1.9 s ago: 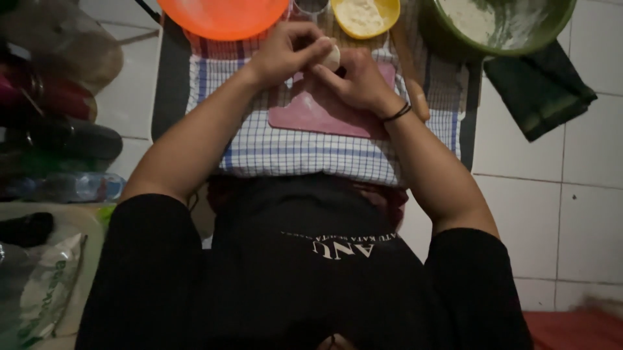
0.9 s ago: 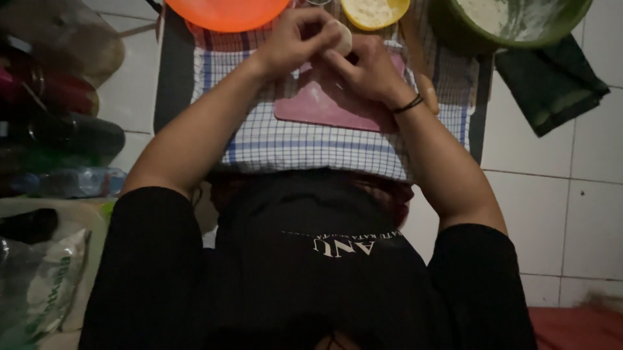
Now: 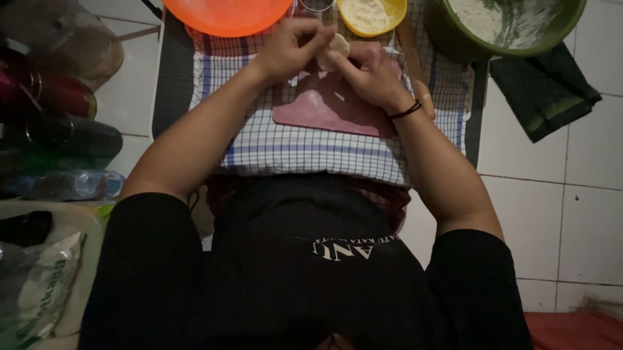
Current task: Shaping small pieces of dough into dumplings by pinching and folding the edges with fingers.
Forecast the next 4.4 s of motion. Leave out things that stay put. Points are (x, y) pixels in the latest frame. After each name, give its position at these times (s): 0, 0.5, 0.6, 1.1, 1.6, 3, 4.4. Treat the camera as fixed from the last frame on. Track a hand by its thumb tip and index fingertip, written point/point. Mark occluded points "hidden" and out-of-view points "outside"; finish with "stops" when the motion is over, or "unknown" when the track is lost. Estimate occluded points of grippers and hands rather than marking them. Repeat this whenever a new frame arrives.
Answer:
left hand: (332, 35)/(327, 51) (334, 39)/(318, 63) (335, 39)/(336, 58) (336, 59)/(329, 72) (332, 46)/(330, 67) (334, 49)/(331, 49) (332, 48)/(331, 48)
right hand: (331, 59)/(328, 64) (335, 53)/(334, 64) (336, 50)/(341, 68) (344, 50)/(341, 70) (346, 46)/(343, 70) (322, 66)/(328, 76) (323, 64)/(331, 76)

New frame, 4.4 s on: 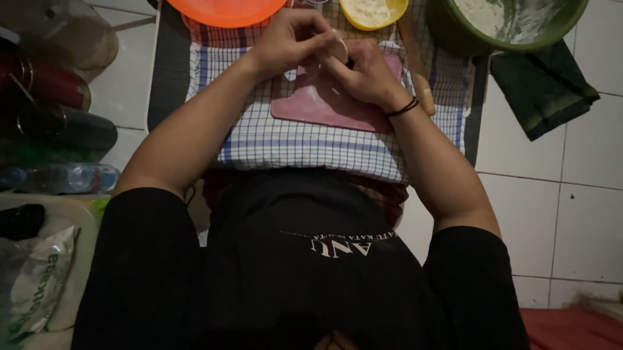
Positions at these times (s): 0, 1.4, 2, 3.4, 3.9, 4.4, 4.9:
small round dough piece: (335, 50) (328, 40) (324, 39) (329, 42) (332, 41) stops
left hand: (332, 42)/(332, 42) (329, 43)/(329, 35) (329, 32)/(321, 35) (329, 36)/(327, 38) (329, 35)/(328, 39) (330, 33)/(329, 38) (325, 23)/(327, 33)
right hand: (323, 58)/(330, 71) (326, 58)/(327, 62) (321, 59)/(325, 65) (327, 57)/(330, 62) (325, 56)/(324, 56) stops

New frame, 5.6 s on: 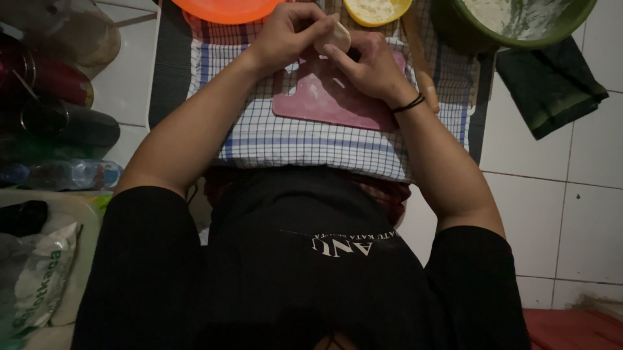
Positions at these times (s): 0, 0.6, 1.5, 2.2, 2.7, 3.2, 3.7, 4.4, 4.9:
left hand: (331, 23)/(332, 32) (331, 26)/(331, 36) (351, 140)/(370, 143) (409, 243)/(406, 237) (404, 241)/(403, 242) (345, 33)/(345, 6) (332, 33)/(328, 35) (334, 38)/(334, 28) (330, 27)/(331, 10)

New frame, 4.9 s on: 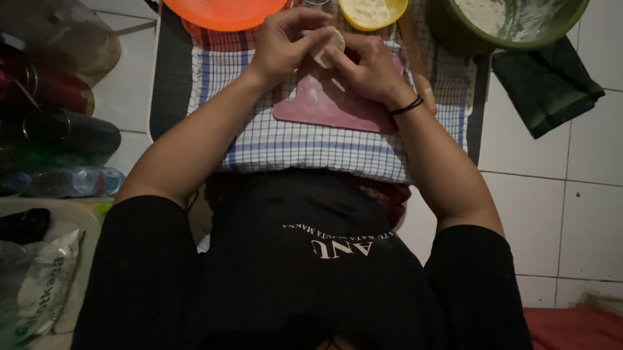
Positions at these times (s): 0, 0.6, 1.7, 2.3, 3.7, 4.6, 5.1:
left hand: (328, 35)/(329, 19) (329, 40)/(328, 37) (326, 39)/(323, 37) (331, 35)/(329, 38) (325, 34)/(321, 37) (330, 34)/(335, 24) (325, 32)/(332, 19)

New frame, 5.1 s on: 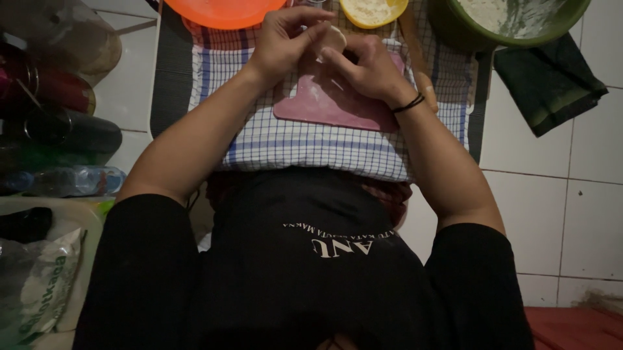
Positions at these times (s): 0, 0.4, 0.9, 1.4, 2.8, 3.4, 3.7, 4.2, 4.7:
small round dough piece: (331, 42) (332, 43) (334, 43) (334, 42) (331, 29) (351, 5) (354, 10) outside (345, 9)
left hand: (325, 29)/(332, 16) (325, 31)/(331, 25) (329, 32)/(332, 34) (328, 30)/(335, 30) (326, 25)/(323, 32) (340, 1)/(343, 5) outside/(354, 5) outside/(342, 0) (340, 4)/(342, 12)
right hand: (326, 55)/(329, 63) (328, 53)/(328, 58) (331, 53)/(333, 60) (327, 52)/(330, 61) (333, 46)/(338, 47) (353, 19)/(357, 24) (358, 21)/(363, 26) (352, 11)/(345, 14) (348, 18)/(347, 28)

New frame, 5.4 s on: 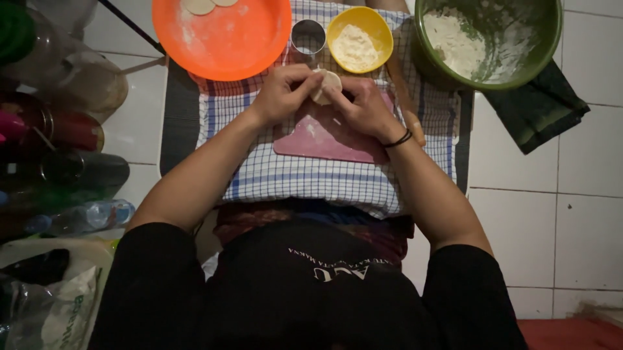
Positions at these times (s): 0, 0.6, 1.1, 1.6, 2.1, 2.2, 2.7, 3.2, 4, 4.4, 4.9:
left hand: (320, 79)/(323, 87) (316, 67)/(314, 87) (325, 79)/(325, 84) (322, 78)/(325, 80) (326, 87)/(318, 88) (327, 84)/(322, 85) (328, 94)/(326, 88) (325, 86)/(321, 90) (322, 83)/(325, 86) (320, 77)/(324, 81) (320, 75)/(321, 79)
right hand: (329, 92)/(327, 96) (329, 97)/(326, 93) (329, 97)/(327, 95) (326, 99)/(326, 102) (328, 102)/(328, 100) (323, 99)/(330, 104) (327, 106)/(334, 107) (326, 98)/(326, 98) (331, 90)/(335, 106) (325, 98)/(327, 105) (322, 101)/(324, 103)

